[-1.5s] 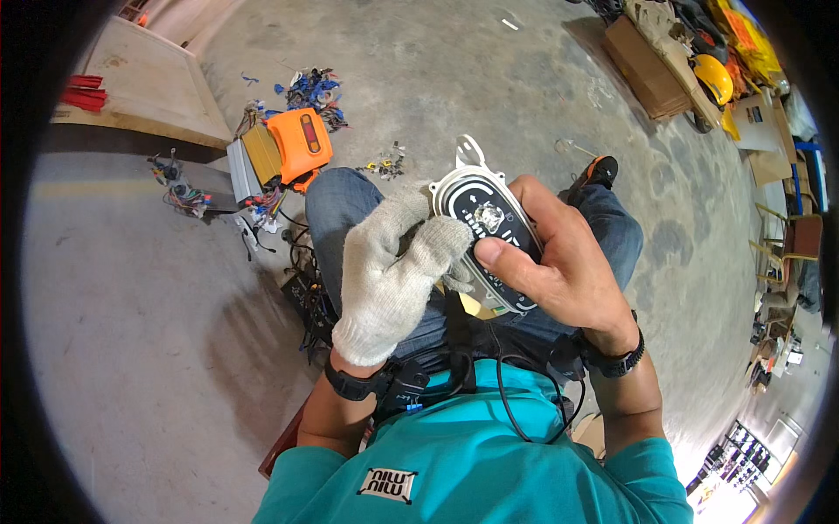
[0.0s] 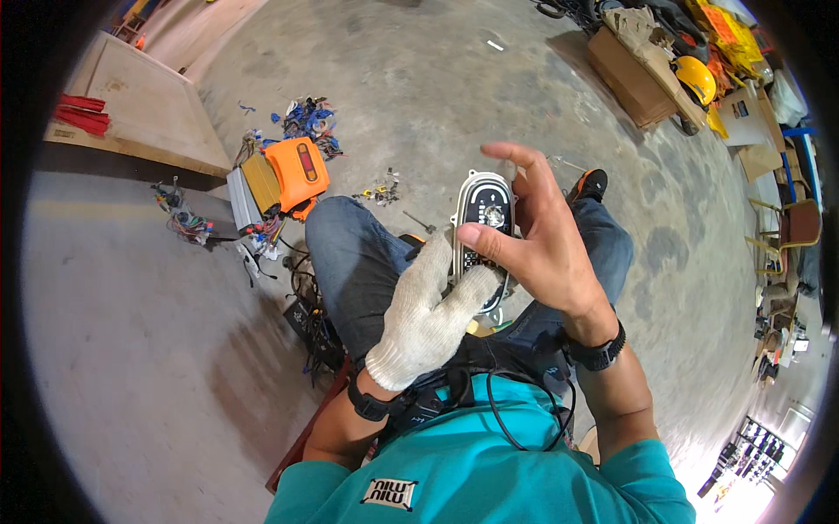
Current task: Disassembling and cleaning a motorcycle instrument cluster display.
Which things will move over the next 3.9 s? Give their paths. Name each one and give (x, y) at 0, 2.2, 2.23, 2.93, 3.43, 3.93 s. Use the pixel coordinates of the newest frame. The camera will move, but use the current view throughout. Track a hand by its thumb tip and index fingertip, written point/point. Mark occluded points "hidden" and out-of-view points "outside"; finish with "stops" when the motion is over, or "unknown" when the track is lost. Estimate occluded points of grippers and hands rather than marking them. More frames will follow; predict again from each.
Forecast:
white instrument cluster housing: (482, 242) (498, 245) (499, 246) (530, 252) (540, 262) (541, 258)
black display overlay film: (485, 244) (510, 245) (512, 246) hidden hidden hidden
left hand: (493, 272)/(486, 232) (503, 290)/(495, 245) (503, 291)/(494, 246) (510, 310)/(504, 251) (510, 311)/(507, 258) (508, 314)/(510, 256)
right hand: (458, 240)/(486, 157) (493, 259)/(496, 181) (494, 260)/(498, 182) (531, 284)/(537, 214) (533, 303)/(537, 231) (532, 292)/(540, 238)

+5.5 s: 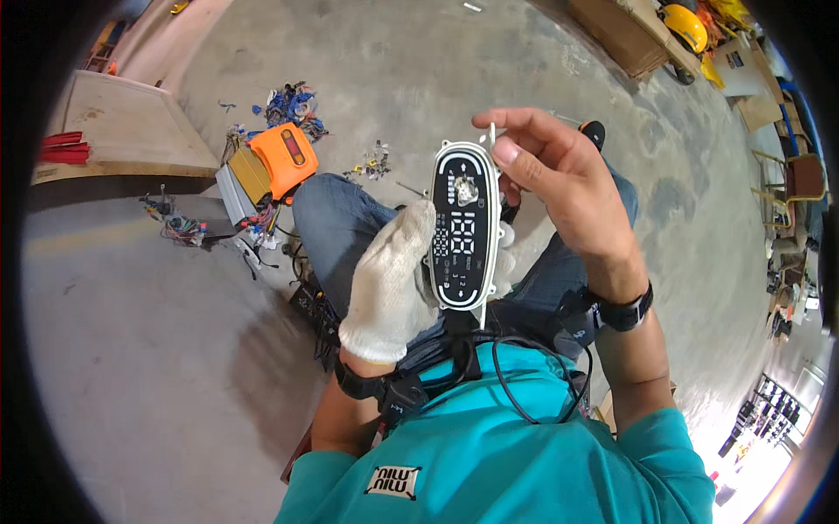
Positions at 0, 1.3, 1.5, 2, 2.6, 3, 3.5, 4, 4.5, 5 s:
white instrument cluster housing: (464, 227) (420, 231) (421, 234) (432, 240) (431, 239) (436, 243) (439, 245) (445, 247) (445, 252) (417, 235)
black display overlay film: (461, 228) (427, 216) (426, 219) (437, 225) (436, 224) (443, 229) (445, 231) (446, 232) (446, 223) (431, 231)
left hand: (413, 199)/(478, 197) (364, 207)/(445, 200) (368, 204)/(448, 203) (383, 207)/(454, 206) (383, 206)/(452, 207) (397, 206)/(453, 210) (408, 220)/(448, 216) (399, 223)/(460, 209) (409, 238)/(475, 226) (404, 235)/(442, 198)
right hand: (496, 145)/(473, 125) (485, 279)/(493, 241) (483, 290)/(486, 252) (491, 294)/(492, 263) (493, 286)/(493, 264) (496, 276)/(499, 268) (491, 279)/(502, 268) (497, 256)/(511, 246) (526, 218)/(535, 209) (512, 215)/(511, 211)

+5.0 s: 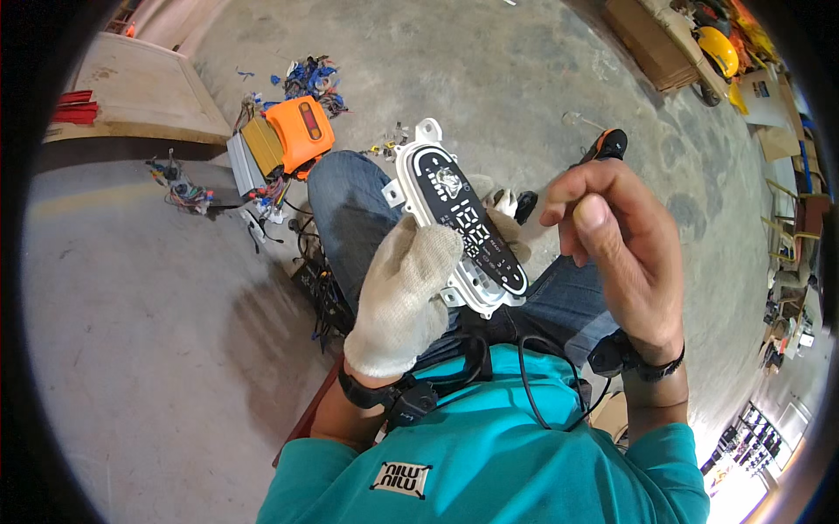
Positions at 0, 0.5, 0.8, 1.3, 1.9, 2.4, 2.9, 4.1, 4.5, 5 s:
white instrument cluster housing: (454, 225) (436, 210) (433, 209) (434, 213) (432, 221) (429, 227) (435, 235) (464, 266) (469, 266) (447, 251)
black display overlay film: (469, 223) (462, 218) (461, 215) (465, 221) (460, 227) (452, 232) (457, 236) (508, 248) (521, 242) (523, 257)
left hand: (444, 224)/(482, 188) (466, 250)/(464, 209) (461, 247)/(459, 216) (468, 251)/(460, 187) (454, 259)/(458, 191) (431, 242)/(453, 190) (468, 284)/(445, 214) (488, 311)/(470, 214) (493, 321)/(488, 213) (483, 316)/(464, 206)
right hand: (565, 218)/(559, 213) (492, 286)/(508, 239) (492, 266)/(497, 239) (499, 272)/(498, 246) (507, 283)/(495, 244) (503, 296)/(494, 257) (504, 295)/(504, 261) (548, 254)/(556, 247) (568, 245)/(578, 241) (565, 285)/(557, 243)

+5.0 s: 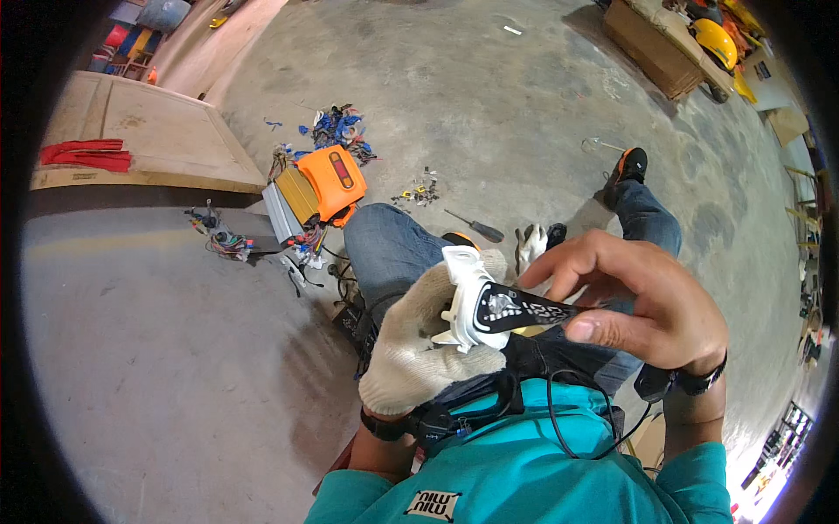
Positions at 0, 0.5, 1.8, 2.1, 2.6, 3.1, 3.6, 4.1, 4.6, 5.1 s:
white instrument cluster housing: (469, 304) (484, 313) (473, 293) (463, 284) (463, 276) (471, 279) (471, 280) (474, 279) (485, 284) (480, 270)
black display overlay film: (531, 310) (551, 335) (553, 336) (541, 318) (536, 320) (534, 319) (536, 319) (541, 320) (535, 305) (526, 301)
left hand: (504, 359)/(483, 261) (505, 374)/(491, 269) (507, 346)/(483, 253) (507, 337)/(480, 246) (515, 333)/(489, 248) (517, 339)/(496, 254) (518, 341)/(496, 250) (522, 341)/(501, 257) (503, 288)/(500, 239) (430, 252)/(488, 233)
right hand: (568, 333)/(562, 295) (524, 297)/(523, 302) (520, 298)/(519, 301) (530, 279)/(526, 288) (519, 276)/(511, 280) (519, 273)/(512, 279) (520, 272)/(514, 281) (523, 273)/(516, 283) (523, 259)/(514, 270) (514, 262)/(509, 271)

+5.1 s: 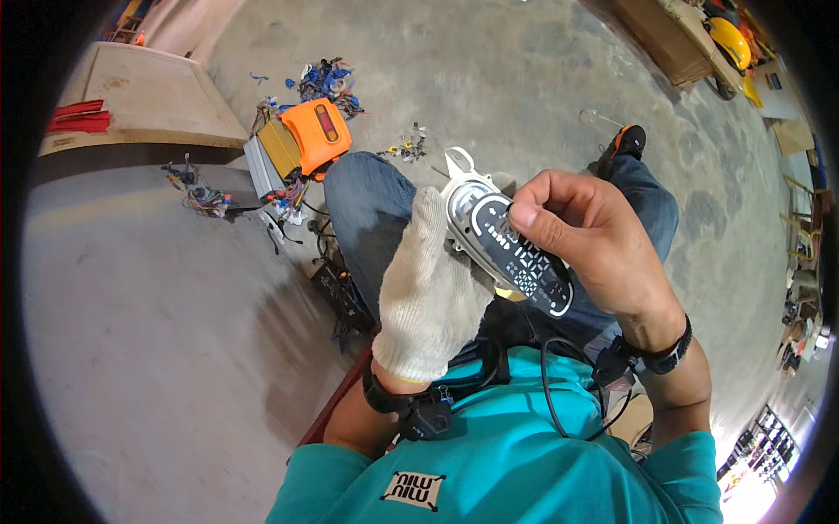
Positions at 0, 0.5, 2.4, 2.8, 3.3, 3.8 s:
white instrument cluster housing: (472, 220) (476, 218) (493, 215) stops
black display overlay film: (523, 257) (525, 256) (539, 284) stops
left hand: (417, 197)/(482, 181) (425, 195)/(490, 178) (439, 204)/(504, 186) (445, 208)/(504, 190) (450, 210)/(506, 191) (442, 202)/(507, 188)
right hand: (512, 212)/(504, 222) (510, 215)/(518, 213) (519, 228)/(527, 222) stops

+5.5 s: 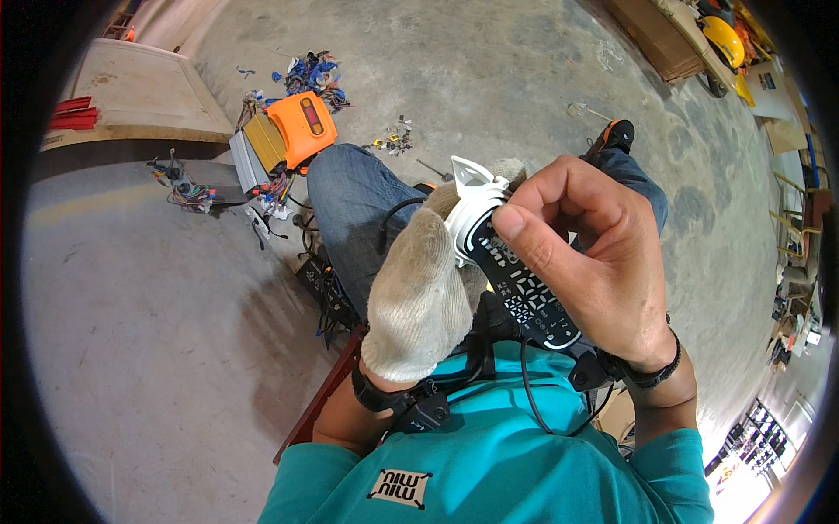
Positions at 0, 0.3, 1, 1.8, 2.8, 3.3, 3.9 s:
black display overlay film: (523, 282) (523, 282) (522, 276) (508, 247) (501, 250) (497, 233) (489, 226)
left hand: (482, 250)/(481, 192) (479, 247)/(482, 191) (441, 222)/(486, 190) (401, 180)/(483, 170) (393, 181)/(478, 170) (391, 184)/(470, 166) (388, 181)/(463, 160)
right hand: (499, 222)/(510, 223) (499, 223)/(510, 221) (497, 224)/(530, 197) (523, 231)/(520, 195) (513, 259)/(523, 202) (496, 293)/(505, 209) (507, 250)/(504, 218)

